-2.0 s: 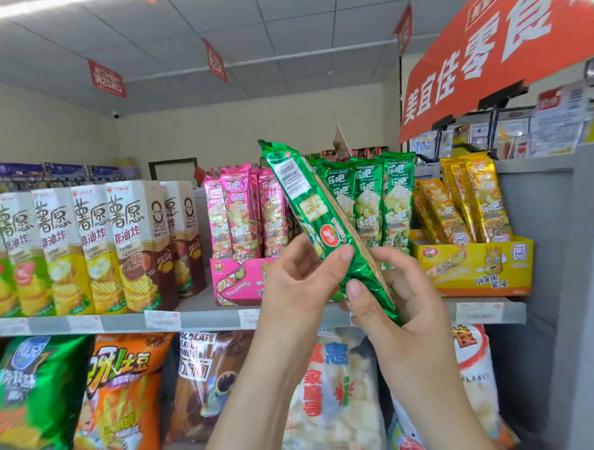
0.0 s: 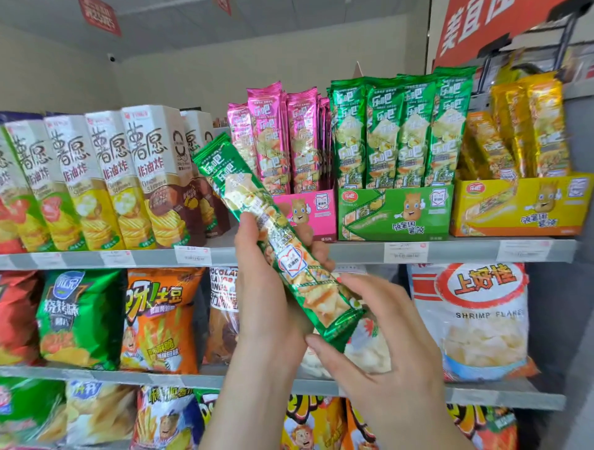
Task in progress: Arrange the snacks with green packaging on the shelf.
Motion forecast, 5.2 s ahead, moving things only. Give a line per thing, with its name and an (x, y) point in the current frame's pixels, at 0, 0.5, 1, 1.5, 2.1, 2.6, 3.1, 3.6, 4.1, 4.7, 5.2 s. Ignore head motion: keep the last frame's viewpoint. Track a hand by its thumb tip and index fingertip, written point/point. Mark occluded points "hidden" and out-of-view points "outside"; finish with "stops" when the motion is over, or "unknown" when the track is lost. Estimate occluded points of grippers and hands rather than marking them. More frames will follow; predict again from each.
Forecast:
long green snack packet: (277, 241) (300, 203) (476, 152) outside outside outside outside (422, 86) hidden hidden hidden
long green snack packet: (413, 141) (413, 141) (413, 141) (413, 141) (413, 141) (413, 141) (413, 141) (413, 141) (413, 141) (413, 143) (406, 87)
right hand: (305, 335)/(338, 273) (352, 328)/(359, 303) (521, 145)/(523, 50) outside (437, 82)/(443, 79) (441, 66)/(435, 57) (440, 72)/(424, 82) (452, 51)/(446, 56) (427, 80)/(422, 70) (449, 5)/(405, 70) (436, 91)/(417, 80)

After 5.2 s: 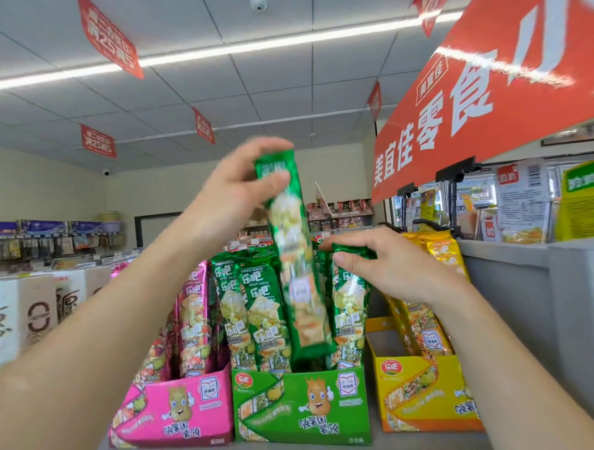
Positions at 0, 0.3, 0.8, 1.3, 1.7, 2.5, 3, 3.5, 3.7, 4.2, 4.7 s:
long green snack packet: (295, 255) (248, 172) (256, 366) (224, 433) outside outside outside outside outside outside outside
long green snack packet: (350, 311) (334, 313) stops
left hand: (284, 178)/(295, 155) (181, 92)/(171, 80) (213, 219)/(192, 201) outside/(259, 387) outside outside outside outside outside (101, 399)/(145, 411) outside
right hand: (331, 255)/(315, 241) (328, 241)/(311, 228) (371, 409)/(306, 358) outside outside outside outside outside outside outside (357, 368)/(364, 399)

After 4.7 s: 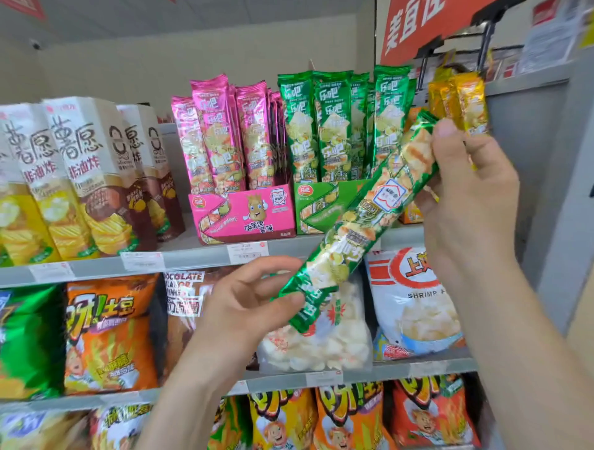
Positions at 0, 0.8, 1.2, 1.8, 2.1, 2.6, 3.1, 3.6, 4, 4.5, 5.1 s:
long green snack packet: (364, 221) (341, 225) (336, 211) (332, 211) (305, 186) (370, 72) outside (367, 80) (358, 110) (350, 144) (349, 148)
long green snack packet: (390, 122) (390, 122) (390, 122) (390, 122) (390, 122) (390, 122) (390, 122) (407, 119) (409, 120) (402, 122) (389, 131)
left hand: (304, 305)/(304, 272) (294, 281)/(323, 280) (277, 286)/(308, 279) (256, 269)/(276, 253) (242, 178)/(236, 188) (379, 10)/outside outside (378, 43)/(369, 22) (372, 77)/(363, 40) (360, 124)/(352, 84) (361, 120)/(353, 80)
right hand: (438, 124)/(440, 144) (377, 124)/(385, 121) (397, 91)/(372, 132) (395, 130)/(404, 127) (420, 154)/(419, 162) (378, 199)/(378, 159) (405, 46)/(401, 15) (375, 91)/(382, 73) (383, 83)/(385, 70) (383, 78)/(380, 53) (360, 110)/(358, 74)

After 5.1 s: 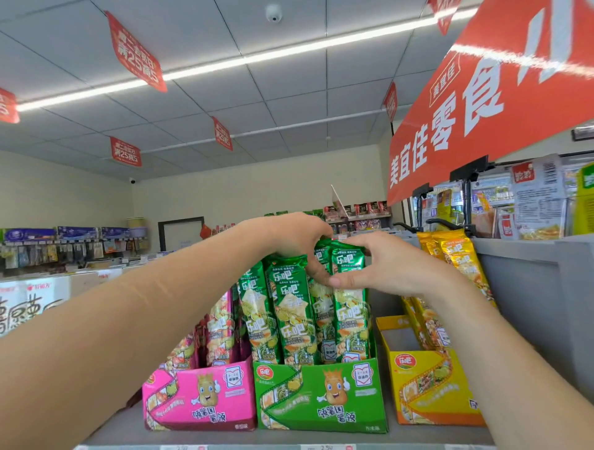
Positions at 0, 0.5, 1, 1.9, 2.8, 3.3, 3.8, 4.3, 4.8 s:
long green snack packet: (324, 311) (323, 311) (321, 309) (327, 312) (329, 310) (334, 262) (329, 311) (325, 301) (325, 301)
long green snack packet: (294, 317) (294, 317) (294, 317) (294, 317) (294, 317) (294, 317) (294, 317) (294, 317) (278, 280)
long green snack packet: (352, 308) (369, 304) (378, 305) (372, 308) (369, 303) (377, 305) (370, 304) (361, 302) (361, 302)
left hand: (333, 282)/(331, 235) (343, 240)/(328, 243) (312, 258)/(311, 256) (362, 265)/(364, 226) (331, 294)/(349, 241) (345, 237)/(338, 197) (341, 286)/(334, 238) (337, 224)/(324, 225) (275, 226)/(273, 218)
right hand: (324, 279)/(332, 233) (341, 275)/(342, 248) (346, 256)/(341, 243) (363, 216)/(356, 242) (350, 258)/(353, 230) (366, 267)/(356, 229) (352, 220)/(341, 237) (349, 230)/(347, 213) (279, 338)/(298, 287)

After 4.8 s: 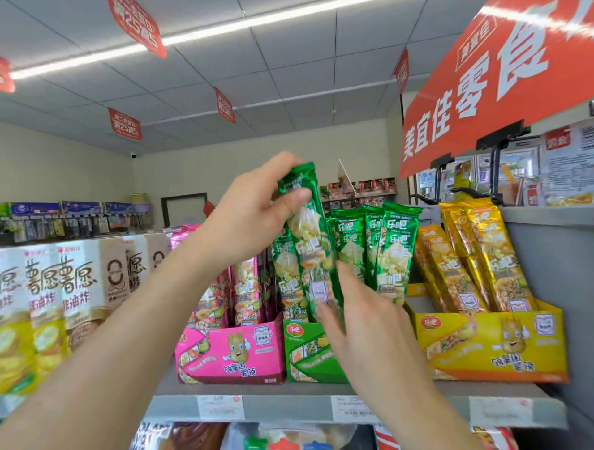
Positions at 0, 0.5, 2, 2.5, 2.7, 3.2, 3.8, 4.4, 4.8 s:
long green snack packet: (312, 243) (269, 292) (207, 419) outside outside (271, 431) outside outside outside
left hand: (309, 189)/(306, 181) (223, 189)/(254, 187) (144, 435)/(231, 388) outside/(253, 415) outside outside outside outside outside
right hand: (312, 298)/(328, 251) (288, 405)/(283, 331) outside (229, 402)/(248, 337) (278, 355)/(289, 345) (403, 334)/(348, 337) (383, 402)/(383, 351) (342, 404)/(364, 362) (348, 358)/(361, 358)

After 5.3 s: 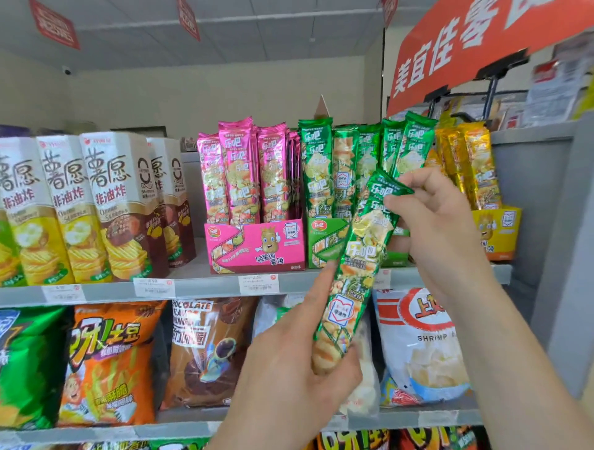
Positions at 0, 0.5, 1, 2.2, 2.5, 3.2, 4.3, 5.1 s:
long green snack packet: (359, 271) (431, 170) outside (374, 178) stops
long green snack packet: (343, 178) (343, 178) (343, 178) (343, 178) (343, 178) (343, 178) (361, 151) (338, 243)
long green snack packet: (411, 162) (411, 162) (411, 162) (411, 162) (411, 164) (401, 176) stops
left hand: (369, 358)/(350, 261) (416, 217)/(411, 149) (372, 122)/(378, 81) (374, 168)/(382, 104) (378, 184)/(375, 126) (382, 178)/(370, 134) (370, 131)/(403, 67) (283, 146)/(282, 154)
right hand: (383, 194)/(388, 182) (411, 130)/(419, 75) outside (403, 141)/(414, 82) (399, 142)/(405, 104) (393, 158)/(403, 115) (360, 229)/(366, 205) (389, 278)/(369, 280)

